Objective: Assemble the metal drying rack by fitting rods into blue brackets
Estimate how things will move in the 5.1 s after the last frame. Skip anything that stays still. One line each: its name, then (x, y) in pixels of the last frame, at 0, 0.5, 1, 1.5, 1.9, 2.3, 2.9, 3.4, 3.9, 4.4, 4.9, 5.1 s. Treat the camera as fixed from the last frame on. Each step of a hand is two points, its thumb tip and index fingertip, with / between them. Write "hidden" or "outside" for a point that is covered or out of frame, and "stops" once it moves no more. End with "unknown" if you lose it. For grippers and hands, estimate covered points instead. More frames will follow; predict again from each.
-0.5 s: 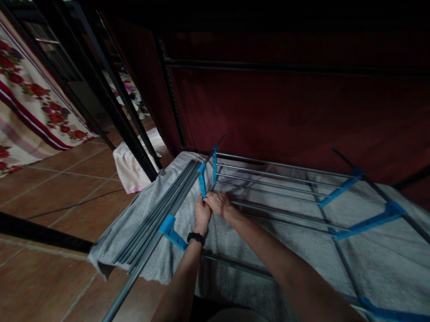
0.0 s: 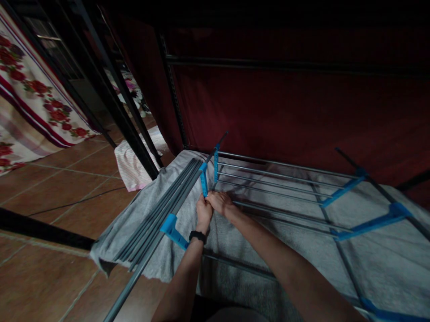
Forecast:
metal drying rack with blue brackets: (265, 224) (263, 222) (263, 223) (260, 218) (258, 218) (257, 217) (258, 215) stops
right hand: (206, 198)/(209, 199) (219, 201)/(219, 200) (218, 200)/(219, 201) (219, 202)/(219, 199) (260, 210)/(261, 207) (266, 211)/(270, 209) (268, 213)/(270, 212) (268, 212)/(271, 213) (293, 216)/(288, 212) (293, 216)/(291, 215) unknown

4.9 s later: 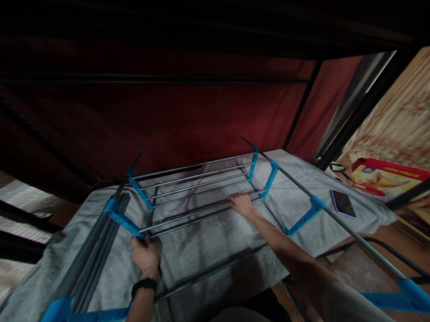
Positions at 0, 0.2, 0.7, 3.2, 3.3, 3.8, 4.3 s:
grey metal rod: hidden hidden hidden (28, 231) (32, 216) (167, 180) (201, 188)

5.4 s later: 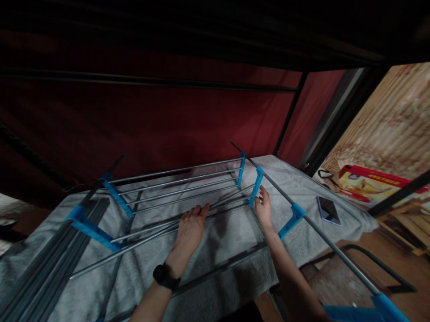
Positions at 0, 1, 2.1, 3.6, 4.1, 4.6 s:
grey metal rod: (191, 219) (191, 216) (193, 213) (183, 216) (191, 214) (189, 212)
metal drying rack with blue brackets: (200, 224) (202, 224) (203, 224) (195, 231) stops
right hand: (257, 199)/(260, 187) (256, 197)/(259, 184) (256, 196)/(259, 184) (185, 214)/(173, 212) (117, 242)/(110, 240) (106, 243)/(111, 241)

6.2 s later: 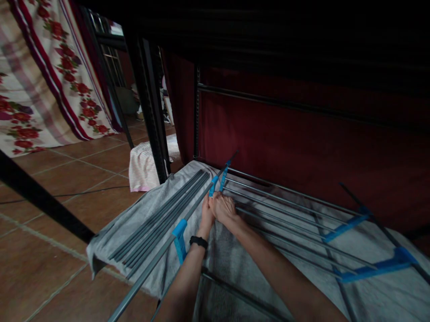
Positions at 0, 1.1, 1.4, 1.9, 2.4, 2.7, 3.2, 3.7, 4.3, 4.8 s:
right hand: (212, 197)/(214, 199) (214, 200)/(214, 201) (214, 200)/(214, 201) (217, 202)/(214, 199) (216, 202)/(213, 200) (216, 202)/(214, 201) (230, 209)/(231, 209) (230, 208)/(231, 208) (229, 208)/(231, 208) (252, 217)/(252, 214)

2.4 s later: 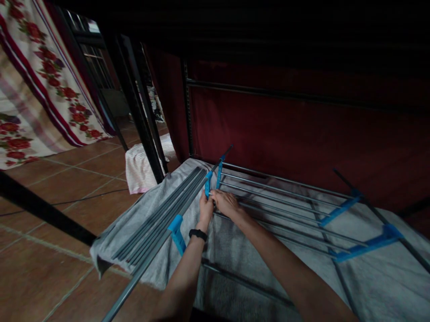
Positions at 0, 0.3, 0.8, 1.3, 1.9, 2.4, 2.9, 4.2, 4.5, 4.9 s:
right hand: (213, 197)/(210, 196) (212, 197)/(211, 196) (226, 202)/(228, 202) (226, 202)/(228, 202) (226, 201)/(228, 201) (248, 208)/(248, 206) (247, 209)/(253, 207) stops

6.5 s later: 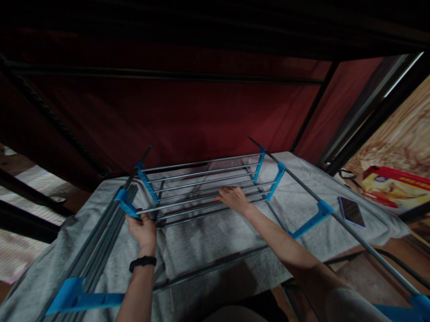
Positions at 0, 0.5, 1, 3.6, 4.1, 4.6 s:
grey metal rod: hidden hidden hidden (61, 196) (181, 178) (204, 180)
left hand: (145, 214)/(139, 213) (148, 214)/(144, 218) (155, 230)/(142, 228) (79, 194)/(78, 197) (178, 183)/(183, 177) (204, 184)/(206, 180)
right hand: (215, 199)/(221, 196) (220, 196)/(220, 196) (221, 196)/(221, 197) (221, 196)/(220, 198) (231, 194)/(228, 185) (258, 178)/(258, 178)

